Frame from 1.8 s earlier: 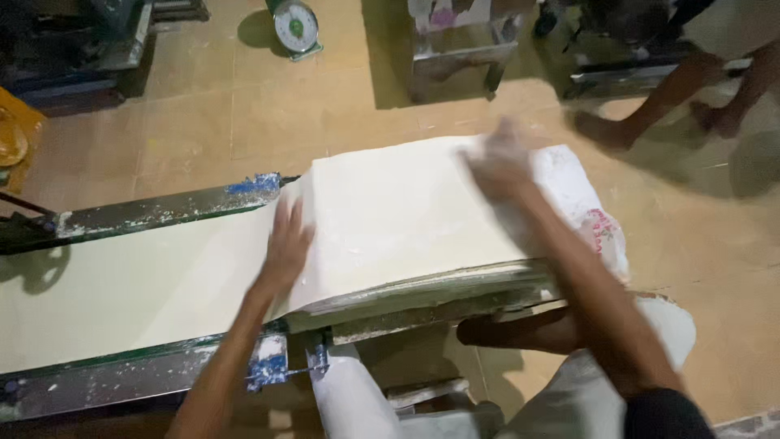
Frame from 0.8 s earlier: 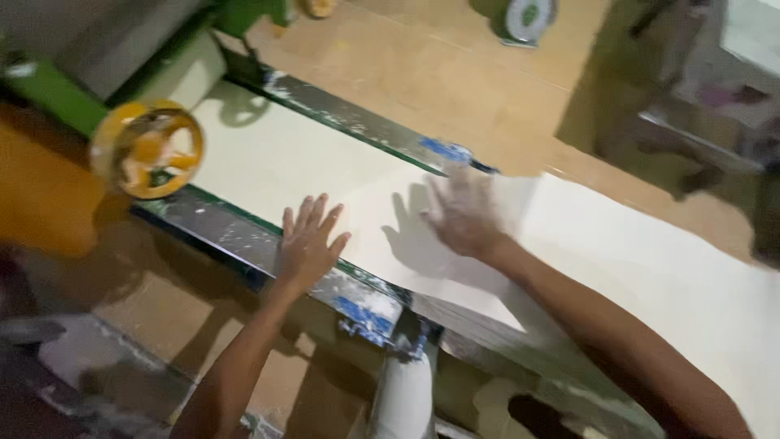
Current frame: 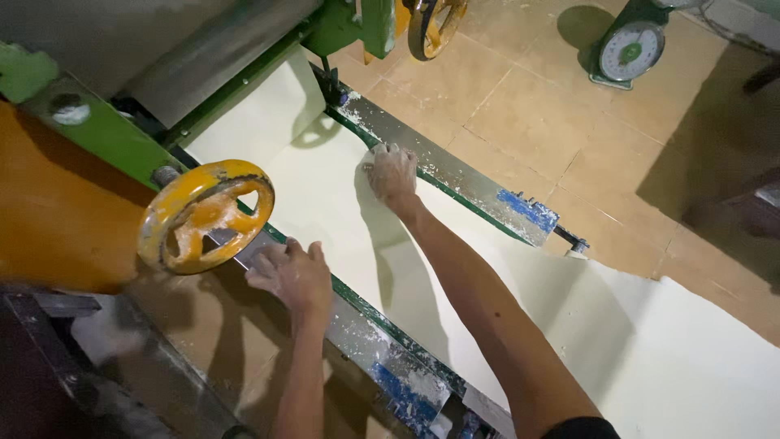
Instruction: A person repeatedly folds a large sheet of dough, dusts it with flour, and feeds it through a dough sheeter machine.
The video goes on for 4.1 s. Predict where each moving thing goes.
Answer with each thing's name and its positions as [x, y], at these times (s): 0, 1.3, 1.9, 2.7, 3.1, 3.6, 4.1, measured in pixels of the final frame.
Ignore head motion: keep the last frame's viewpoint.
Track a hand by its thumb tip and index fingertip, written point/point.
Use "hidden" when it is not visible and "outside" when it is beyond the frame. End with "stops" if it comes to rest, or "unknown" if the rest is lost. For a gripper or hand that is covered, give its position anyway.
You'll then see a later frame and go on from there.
long white dough sheet: [469, 287] [501, 258] [518, 280] [547, 320] [561, 335] [556, 343] [571, 351]
left hand: [312, 250]/[292, 249] outside outside outside outside/[646, 423] outside/[659, 418] outside/[693, 413]
right hand: [366, 171]/[374, 154] outside outside outside outside outside outside/[747, 428]

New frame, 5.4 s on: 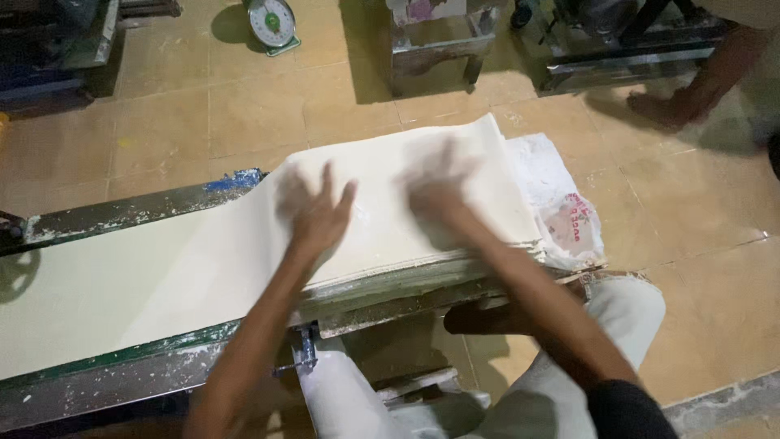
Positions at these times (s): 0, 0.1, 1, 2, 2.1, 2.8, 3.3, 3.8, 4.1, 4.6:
long white dough sheet: [286, 244] [286, 244] [286, 244] [286, 244] [286, 244] [286, 244] [271, 253] [272, 262] [172, 265] [227, 253]
left hand: [351, 189]/[329, 168] [376, 173]/[365, 157] [353, 255]/[340, 223] [340, 268]/[321, 236] [339, 267]/[322, 236] [229, 292]/[211, 277] [101, 357]/[74, 384] [68, 358]/[70, 358] [132, 293]/[89, 299] [451, 229]/[461, 201]
right hand: [385, 205]/[393, 166] [342, 236]/[340, 191] [462, 195]/[477, 161] [480, 219]/[478, 201] [480, 218]/[481, 195] [308, 249]/[296, 214] [92, 281]/[90, 267] [98, 260]/[106, 254] [147, 200]/[138, 189] [389, 122]/[381, 113]

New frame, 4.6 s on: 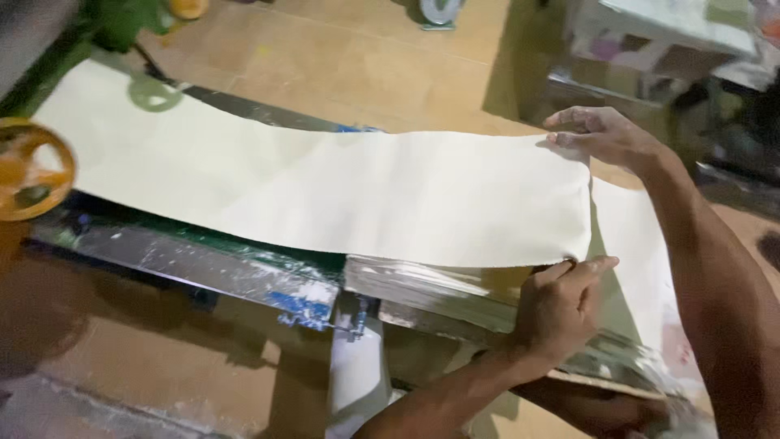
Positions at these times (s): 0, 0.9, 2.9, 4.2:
long white dough sheet: [347, 195] [401, 210] [388, 218] [388, 218]
left hand: [586, 287]/[616, 266] [681, 424]/[655, 379] [504, 251]/[509, 207] [451, 274]/[453, 240]
right hand: [553, 146]/[547, 134] [633, 212]/[636, 190] [516, 257]/[506, 224] [517, 266]/[542, 233]

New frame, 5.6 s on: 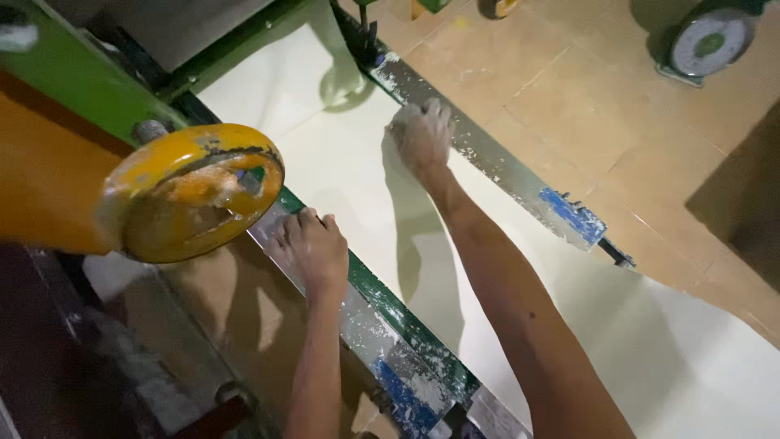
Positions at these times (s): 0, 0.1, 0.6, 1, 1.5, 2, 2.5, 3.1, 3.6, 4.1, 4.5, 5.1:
long white dough sheet: [500, 280] [491, 278] [475, 280] [505, 256] [606, 358] [665, 437] [664, 436] [606, 383] [587, 355] [614, 398] [587, 389] [587, 389]
left hand: [329, 223]/[315, 223] [319, 222]/[317, 225] [366, 216]/[349, 204] [536, 337]/[522, 334] outside outside outside outside [747, 323]/[750, 276] outside outside outside
right hand: [396, 130]/[408, 115] [398, 125]/[407, 111] [409, 136]/[415, 138] [632, 193]/[631, 161] outside outside outside outside outside outside outside [643, 393]/[688, 354]

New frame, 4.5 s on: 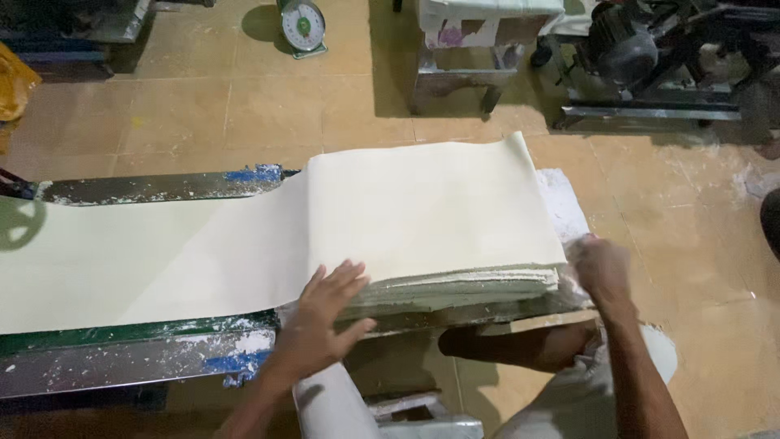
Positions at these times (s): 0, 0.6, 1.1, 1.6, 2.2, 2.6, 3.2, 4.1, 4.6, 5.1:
long white dough sheet: [299, 238] [299, 238] [299, 238] [299, 238] [299, 238] [299, 238] [299, 238] [299, 238] [283, 245] [279, 252]
left hand: [375, 324]/[368, 280] [376, 203]/[364, 178] [390, 185]/[385, 171] [387, 211]/[379, 179] [424, 235]/[410, 191] [416, 231]/[399, 187] [396, 205]/[383, 173] [257, 270]/[243, 249] [107, 329]/[77, 349] [103, 296]/[86, 318]
right hand: [575, 258]/[575, 270] [335, 220]/[338, 185] [365, 237]/[360, 198] [399, 217]/[398, 185] [460, 217]/[476, 172] [444, 226]/[464, 185] [435, 172]/[450, 153] [269, 249]/[267, 215] [96, 238]/[104, 222] [110, 225]/[120, 223]

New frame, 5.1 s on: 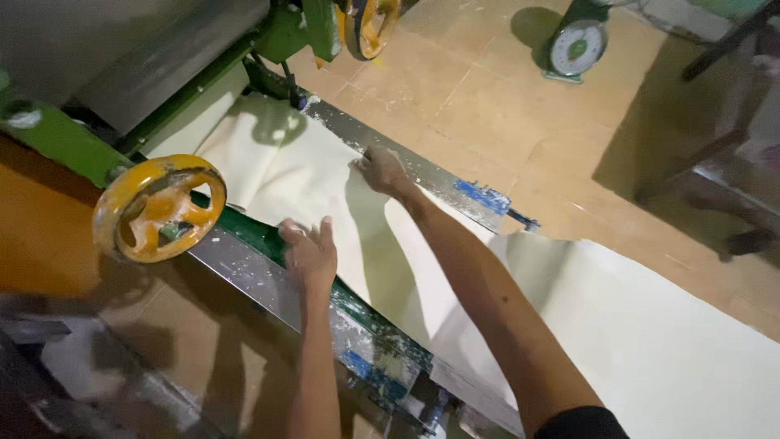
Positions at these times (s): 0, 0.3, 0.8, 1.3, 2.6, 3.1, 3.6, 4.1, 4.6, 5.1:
long white dough sheet: [463, 287] [431, 241] [484, 279] [521, 293] [511, 311] [482, 286] stops
left hand: [314, 230]/[289, 235] [413, 251]/[405, 254] outside outside outside [673, 380]/[668, 325] [646, 328]/[625, 281] [592, 409]/[598, 364] [593, 438]/[599, 380] [382, 273]/[372, 241]
right hand: [347, 167]/[352, 168] [449, 171]/[456, 147] outside outside outside [643, 393]/[658, 367] [570, 368]/[588, 341] outside/[671, 419] outside [385, 247]/[393, 212]

